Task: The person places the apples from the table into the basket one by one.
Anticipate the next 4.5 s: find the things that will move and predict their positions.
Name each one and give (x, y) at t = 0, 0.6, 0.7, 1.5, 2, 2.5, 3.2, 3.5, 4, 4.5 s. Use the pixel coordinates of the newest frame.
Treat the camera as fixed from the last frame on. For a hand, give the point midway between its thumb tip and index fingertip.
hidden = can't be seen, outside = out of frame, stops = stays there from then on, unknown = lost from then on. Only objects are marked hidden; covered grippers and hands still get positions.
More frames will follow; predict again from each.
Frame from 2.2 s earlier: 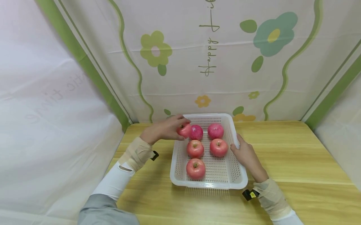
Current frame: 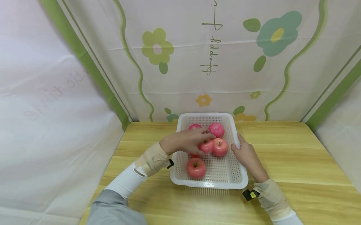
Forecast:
red apple: (206, 145) (210, 151) (211, 151) (217, 155) (220, 159) (221, 164) (222, 170) stops
left hand: (211, 148) (214, 154) (215, 154) (222, 159) (224, 164) (223, 168) (225, 174) stops

